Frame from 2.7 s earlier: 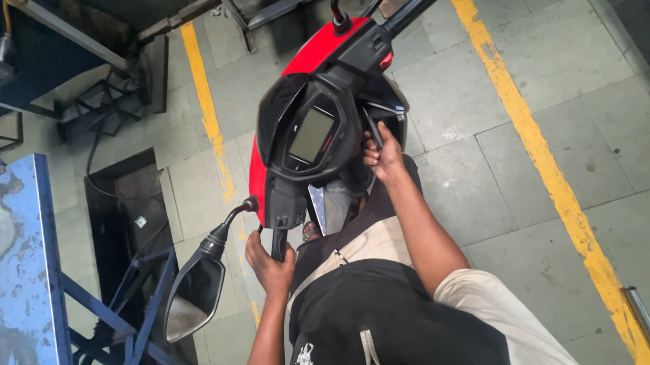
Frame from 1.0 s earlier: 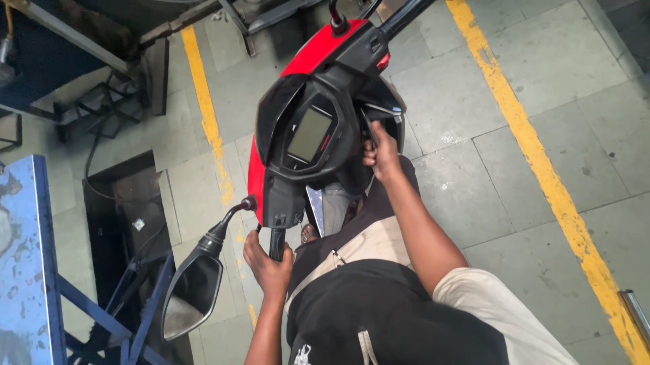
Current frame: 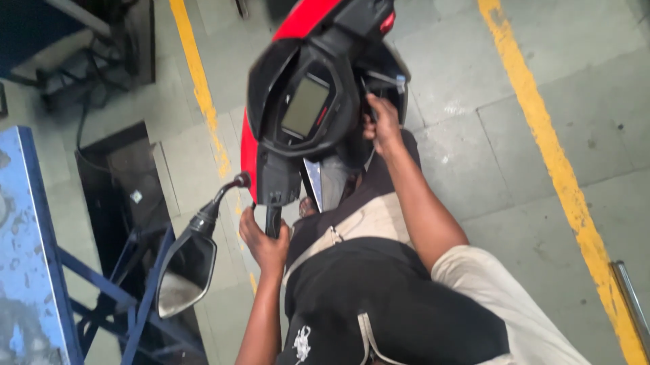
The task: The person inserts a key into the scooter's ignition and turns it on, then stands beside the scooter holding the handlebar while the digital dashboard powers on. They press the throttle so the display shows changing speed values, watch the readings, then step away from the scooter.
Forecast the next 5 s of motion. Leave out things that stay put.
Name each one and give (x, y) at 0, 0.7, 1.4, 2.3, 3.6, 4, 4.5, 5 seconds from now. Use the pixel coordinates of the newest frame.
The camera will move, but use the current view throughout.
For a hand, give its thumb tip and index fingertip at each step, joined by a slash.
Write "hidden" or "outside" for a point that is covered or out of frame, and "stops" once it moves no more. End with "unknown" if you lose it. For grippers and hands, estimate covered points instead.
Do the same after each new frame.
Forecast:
black-handled screwdriver: (369, 103) (374, 98) (376, 97) (387, 90) hidden hidden hidden hidden
red and black scooter handlebar with dashboard: (305, 106) (309, 105) (311, 105) (324, 100) (330, 107) (336, 109) (332, 101) (353, 92)
left hand: (281, 223)/(250, 208) (283, 221)/(251, 207) (287, 220)/(254, 206) (295, 219)/(261, 205) (293, 224)/(257, 210) (297, 232)/(256, 213) (285, 211)/(243, 195) (230, 151)/(210, 128)
right hand: (372, 97)/(369, 105) (379, 94)/(380, 102) (375, 90)/(376, 100) (380, 83)/(388, 85) (383, 87)/(380, 95) (391, 78)/(381, 83) (387, 85)/(392, 102) (517, 168)/(520, 176)

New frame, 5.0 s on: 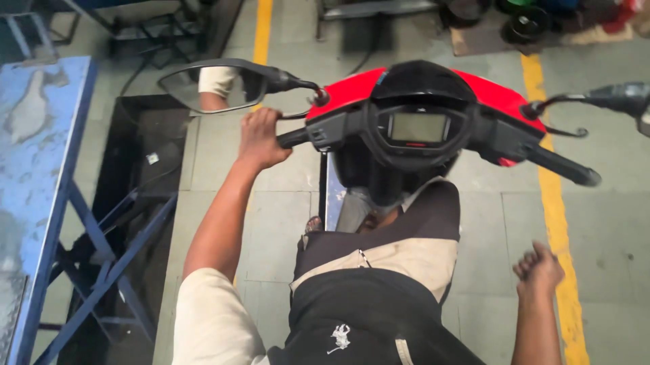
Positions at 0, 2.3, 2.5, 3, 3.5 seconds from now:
red and black scooter handlebar with dashboard: (417, 127) (421, 119) (421, 119) (410, 119) (436, 128)
left hand: (288, 145)/(279, 119) (228, 91)/(218, 80) (311, 151)/(288, 105) (295, 146)/(283, 118) (306, 110)/(308, 72)
right hand: (537, 244)/(539, 252) outside (478, 169)/(476, 163) (433, 151)/(442, 152) (493, 216)/(489, 220)

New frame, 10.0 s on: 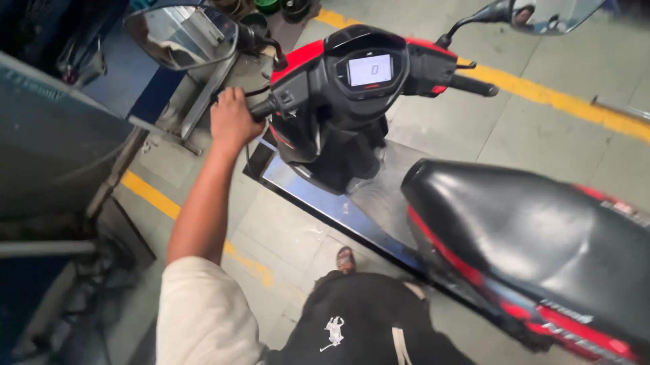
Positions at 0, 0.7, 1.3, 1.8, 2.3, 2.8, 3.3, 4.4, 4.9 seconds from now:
black-handled screwdriver: hidden (494, 222) (495, 232) (495, 235) (497, 230) (498, 237) stops
red and black scooter handlebar with dashboard: (370, 70) (364, 94) (359, 105) stops
left hand: (262, 127)/(242, 99) (251, 142)/(228, 124) (367, 128)/(331, 89) (368, 126)/(326, 90) (360, 129)/(319, 92) (364, 127)/(323, 92) stops
right hand: (617, 288)/(622, 292) (486, 216)/(493, 226) (486, 223)/(493, 235) (487, 225)/(492, 236) (495, 225)/(498, 231) (495, 227)/(497, 235) (497, 228)/(494, 239) stops

